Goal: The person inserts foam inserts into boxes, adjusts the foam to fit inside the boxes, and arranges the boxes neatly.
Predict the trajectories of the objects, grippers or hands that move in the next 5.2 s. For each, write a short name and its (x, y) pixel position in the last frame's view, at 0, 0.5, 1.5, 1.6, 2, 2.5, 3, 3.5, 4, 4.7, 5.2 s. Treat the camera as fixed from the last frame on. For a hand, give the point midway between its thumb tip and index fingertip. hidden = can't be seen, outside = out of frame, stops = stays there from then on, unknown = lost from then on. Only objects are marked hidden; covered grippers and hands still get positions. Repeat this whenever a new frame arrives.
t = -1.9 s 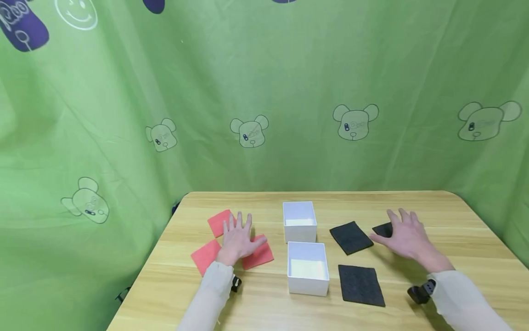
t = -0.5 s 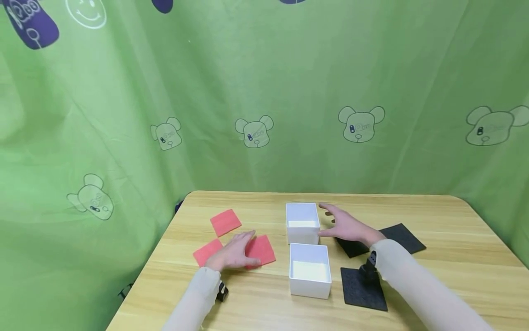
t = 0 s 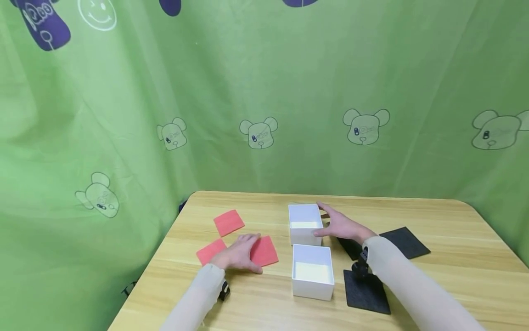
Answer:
red square foam sheet: (262, 252) (262, 252) (265, 224) (267, 221) (282, 214) (297, 213) (305, 217) (309, 217) stops
left hand: (275, 250) (275, 249) (275, 224) (277, 221) (291, 214) (304, 212) (313, 215) (317, 215) (318, 216) stops

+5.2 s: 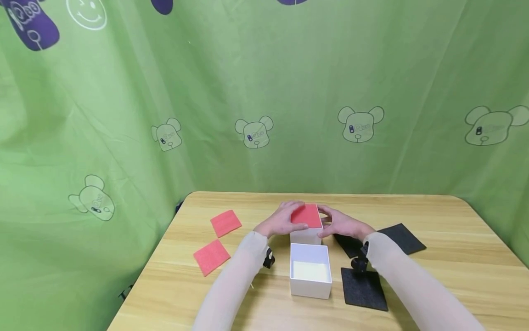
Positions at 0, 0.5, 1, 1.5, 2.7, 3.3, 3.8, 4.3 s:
left hand: (319, 214) (320, 213) (321, 214) (323, 214) (321, 214) (311, 216) stops

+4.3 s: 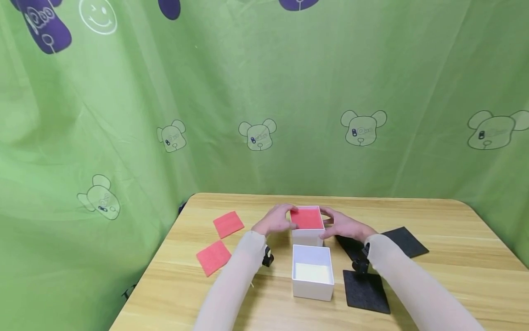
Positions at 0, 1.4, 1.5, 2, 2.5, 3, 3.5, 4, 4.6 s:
red square foam sheet: (214, 258) (214, 258) (214, 258) (214, 258) (217, 257) (220, 256) (227, 239) (250, 222) (281, 217)
left hand: (311, 218) (248, 241) (245, 244) (240, 251) (236, 252) (238, 251) (243, 234) (266, 220) (295, 215)

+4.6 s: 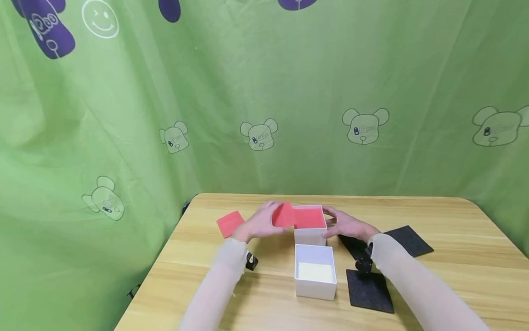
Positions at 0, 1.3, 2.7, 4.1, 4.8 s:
red square foam sheet: (283, 216) (312, 216) stops
left hand: (297, 214) (326, 215) (326, 214) (314, 217) (320, 216)

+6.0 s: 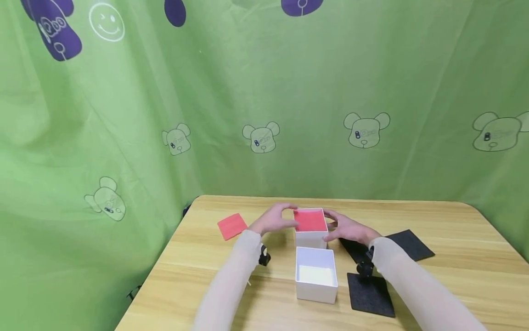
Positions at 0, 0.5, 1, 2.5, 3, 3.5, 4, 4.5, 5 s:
red square foam sheet: (232, 226) (232, 226) (232, 226) (238, 228) (253, 219) (276, 210) (294, 208) (311, 215) (315, 217)
left hand: (311, 214) (269, 217) (249, 224) (254, 227) (270, 218) (294, 210) (312, 209) (326, 215) (328, 218)

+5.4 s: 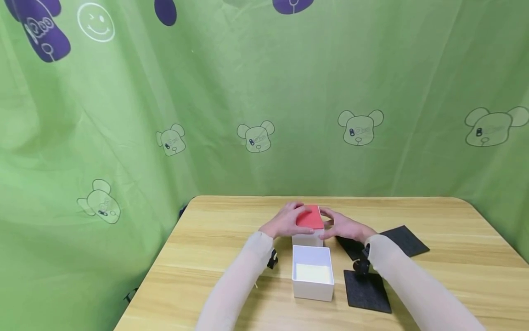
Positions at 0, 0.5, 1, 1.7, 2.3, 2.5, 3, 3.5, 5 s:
left hand: (325, 219) (325, 218) (325, 218) (325, 219) (326, 221) (326, 220) (326, 220) (326, 221) (311, 219)

